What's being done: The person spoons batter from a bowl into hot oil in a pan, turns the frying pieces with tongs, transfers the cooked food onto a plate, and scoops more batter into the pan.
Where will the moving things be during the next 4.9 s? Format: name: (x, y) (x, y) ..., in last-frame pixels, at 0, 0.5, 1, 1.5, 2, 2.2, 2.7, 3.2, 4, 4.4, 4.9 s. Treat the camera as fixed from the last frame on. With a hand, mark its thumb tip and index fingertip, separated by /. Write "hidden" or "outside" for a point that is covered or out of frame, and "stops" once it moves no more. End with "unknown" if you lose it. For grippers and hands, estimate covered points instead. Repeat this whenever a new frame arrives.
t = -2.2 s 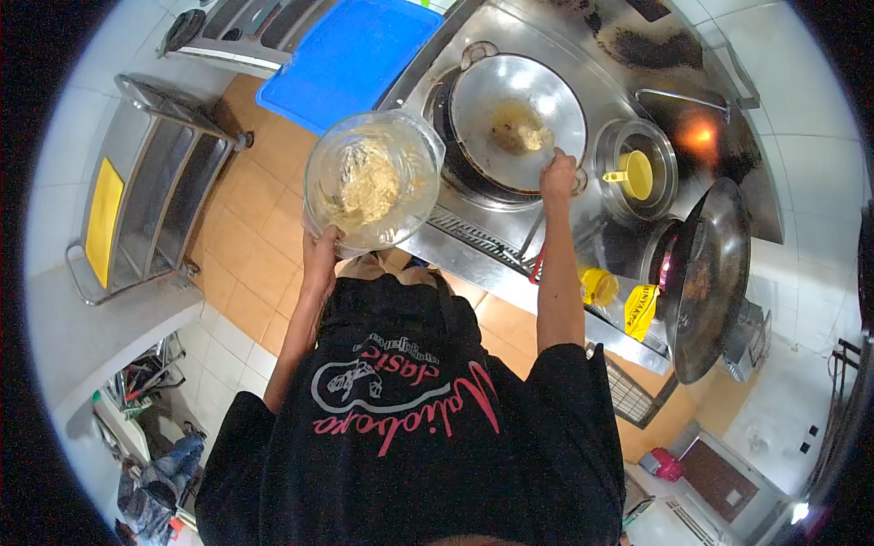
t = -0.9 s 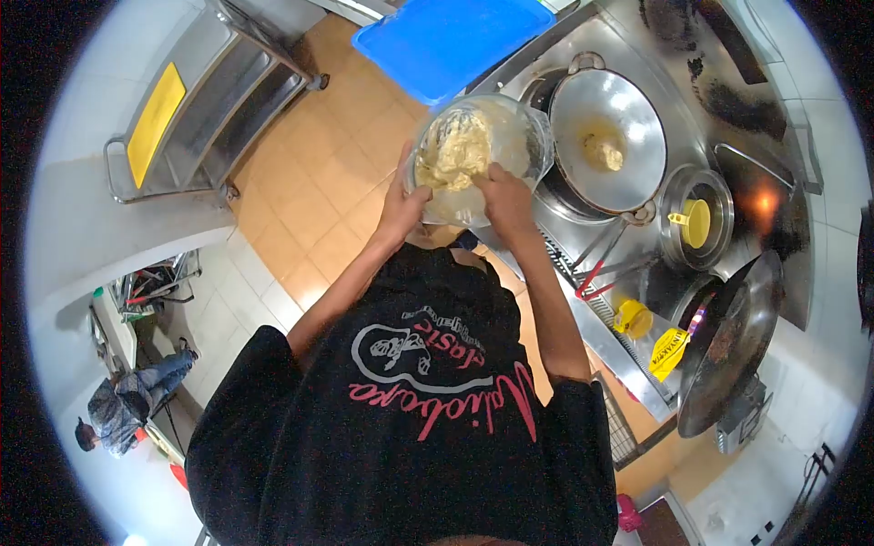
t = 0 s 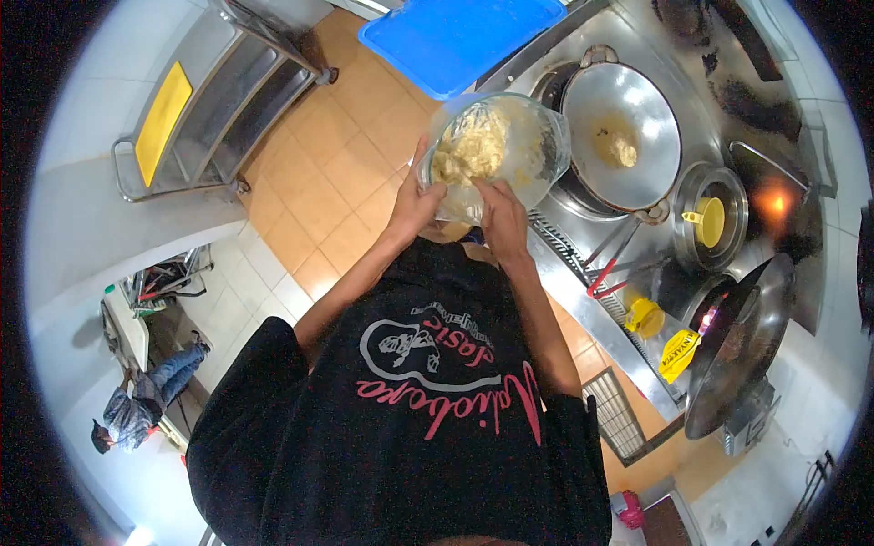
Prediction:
metal spoon: (464, 175) (490, 169) (464, 177) (480, 169) (469, 167) (496, 171) (625, 179) (611, 164) (622, 165) (627, 170) (622, 164)
pale yellow batter fritter: hidden hidden (450, 163) (460, 149) (451, 148) (478, 146) (621, 151) (602, 150) (609, 151) stops
right hand: (487, 195)/(478, 177) (508, 193)/(499, 174) (482, 196)/(474, 180) (500, 200)/(491, 177) (487, 188)/(479, 171) (515, 196)/(510, 175) (629, 205)/(632, 189) (612, 186)/(614, 164) (618, 189)/(622, 167) stops

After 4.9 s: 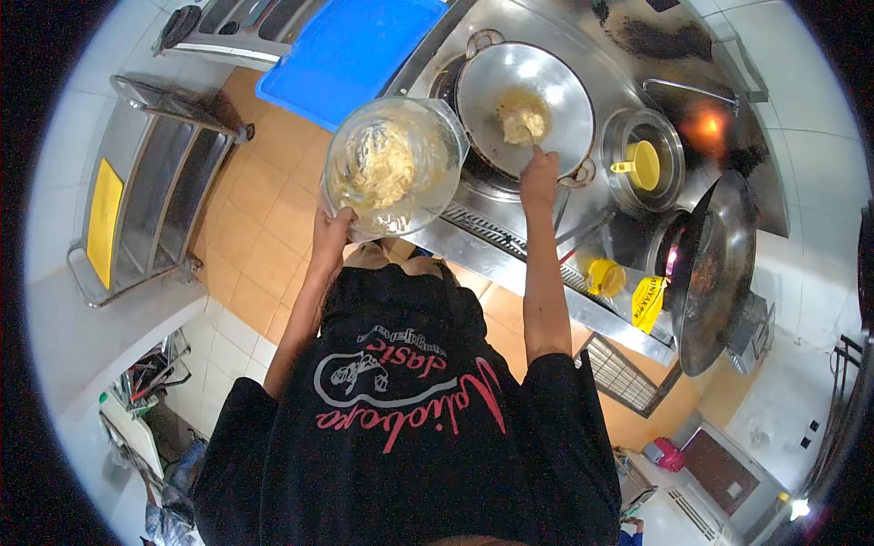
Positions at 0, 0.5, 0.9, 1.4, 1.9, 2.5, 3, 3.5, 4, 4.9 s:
metal spoon: (531, 139) (525, 138) (538, 136) (534, 134) (533, 133) (429, 164) (420, 167) (403, 189) (376, 199) (412, 180)
pale yellow batter fritter: hidden hidden hidden hidden hidden hidden hidden hidden (358, 192) (388, 161)
left hand: (351, 207)/(338, 183) (350, 208)/(337, 181) (350, 207)/(339, 183) (349, 207)/(338, 185) (349, 206)/(337, 182) (349, 213)/(337, 175) (357, 213)/(332, 168) (357, 213)/(330, 167) (354, 212)/(328, 167) (353, 214)/(335, 174)
right hand: (536, 163)/(538, 142) (531, 160)/(530, 138) (536, 157)/(538, 137) (533, 155)/(535, 133) (534, 158)/(535, 136) (458, 178)/(451, 156) (446, 189)/(432, 173) (429, 211)/(413, 190) (402, 208)/(388, 196) (438, 197)/(427, 183)

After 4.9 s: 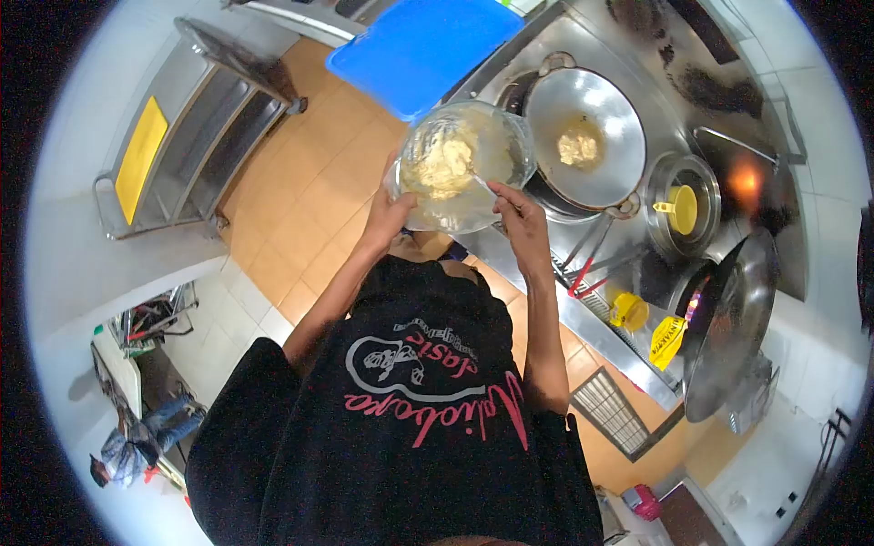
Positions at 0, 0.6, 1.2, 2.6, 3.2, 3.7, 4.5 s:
clear glass bowl of batter: (462, 167) (461, 169) (463, 166) (461, 166) (461, 165) (461, 165) (440, 160)
metal spoon: (478, 179) (620, 150) (609, 140) (609, 142) (615, 142) (620, 156) (428, 156)
pale yellow batter fritter: (457, 156) (609, 131) (598, 130) stops
left hand: (412, 199)/(399, 158) (414, 191)/(403, 166) (411, 194)/(398, 159) (409, 192)/(397, 161) (413, 189)/(401, 161) (411, 188)/(403, 165) (390, 197)/(392, 175)
right hand: (500, 201)/(491, 185) (626, 169)/(624, 157) (612, 154)/(613, 137) (612, 150)/(611, 144) (620, 160)/(623, 143) (625, 177)/(624, 161) (451, 181)/(439, 159)

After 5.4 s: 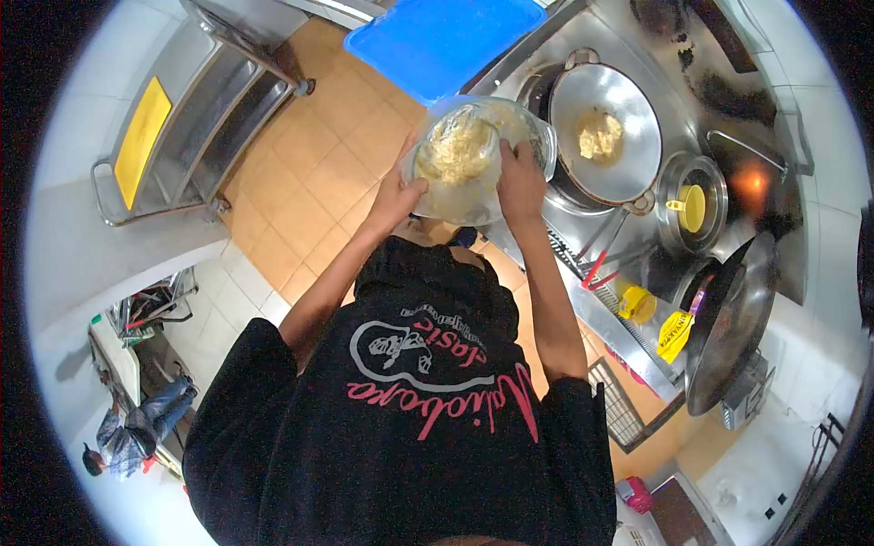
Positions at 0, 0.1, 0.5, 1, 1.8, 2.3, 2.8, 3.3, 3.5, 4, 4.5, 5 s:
metal spoon: (493, 134) (483, 151) (487, 169) (473, 171) (511, 131) (500, 162) (487, 175) (505, 185) (505, 136) (472, 142) (504, 136) (472, 134)
right hand: (510, 166)/(506, 144) (507, 172)/(499, 151) (510, 193)/(502, 173) (494, 203)/(480, 174) (530, 160)/(522, 131) (514, 191)/(511, 167) (503, 204)/(501, 179) (517, 208)/(516, 183) (520, 171)/(515, 145) (496, 162)/(484, 141) (519, 161)/(513, 139) (494, 161)/(483, 142)

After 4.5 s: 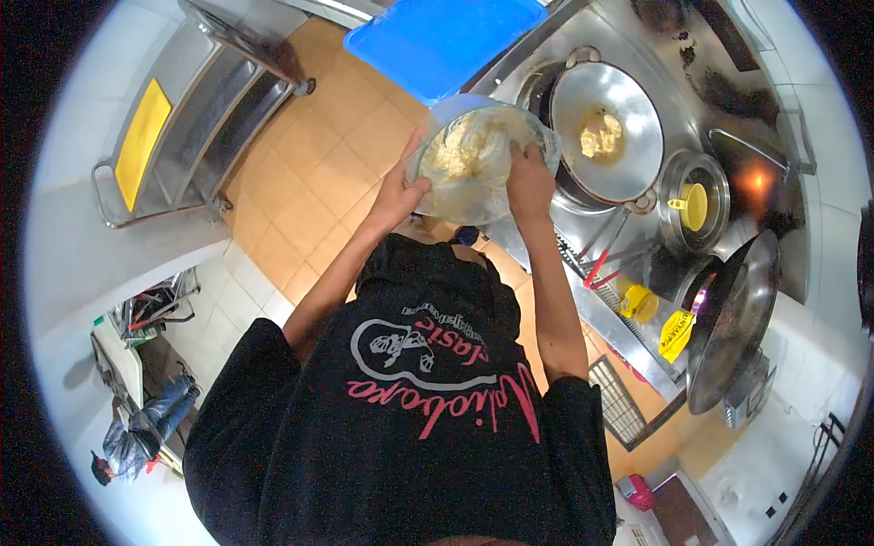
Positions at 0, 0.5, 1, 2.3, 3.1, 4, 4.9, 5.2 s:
clear glass bowl of batter: (485, 158) (484, 159) (480, 155) (444, 122) (443, 3) (457, 8) stops
metal spoon: (505, 136) (473, 134) (493, 150) (471, 106) (453, 29) hidden hidden hidden
left hand: (426, 177)/(420, 127) (424, 178)/(420, 127) (421, 176)/(418, 124) (390, 157)/(385, 118) (407, 39)/(409, 27) (432, 29)/(439, 31) (424, 20)/(419, 13) (428, 24)/(418, 17)
right hand: (520, 162)/(514, 139) (495, 162)/(484, 143) (507, 175)/(500, 158) (485, 135)/(483, 113) (465, 35)/(469, 34) (616, 239)/(621, 225) (585, 266)/(614, 276) (585, 271)/(617, 277)

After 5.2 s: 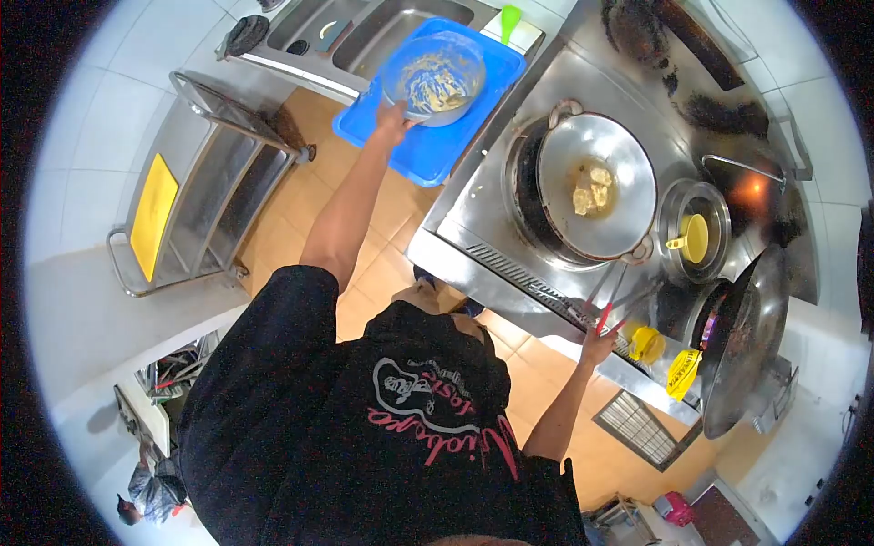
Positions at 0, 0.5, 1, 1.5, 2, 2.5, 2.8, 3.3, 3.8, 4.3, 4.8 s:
metal tongs with red handles: (617, 299) (616, 298) (617, 296) (620, 292) (624, 306) (621, 250) (615, 240) (612, 235) (599, 244) (618, 233) (607, 229)
pale yellow batter fritter: (599, 195) (599, 195) (599, 195) (599, 195) (599, 195) (599, 195) (599, 195) (599, 195) (599, 195) (597, 188) (587, 171)
left hand: (408, 99)/(398, 90) (418, 94)/(405, 89) (407, 125)/(397, 119) (485, 172)/(479, 163) (535, 198)/(533, 189) (497, 221)/(502, 208) (499, 224)/(501, 210) (502, 228)/(505, 214) (498, 229)/(501, 213) (490, 229)/(492, 213) (488, 230)/(489, 213)
right hand: (589, 323)/(621, 324) (590, 317)/(619, 325) (594, 302)/(629, 316) (601, 308)/(626, 315) (603, 338)/(632, 331) (616, 275)/(621, 273) (620, 269)/(615, 270) (613, 268)/(613, 263) (603, 275)/(610, 268) (628, 261)/(624, 263) (620, 254)/(612, 256)

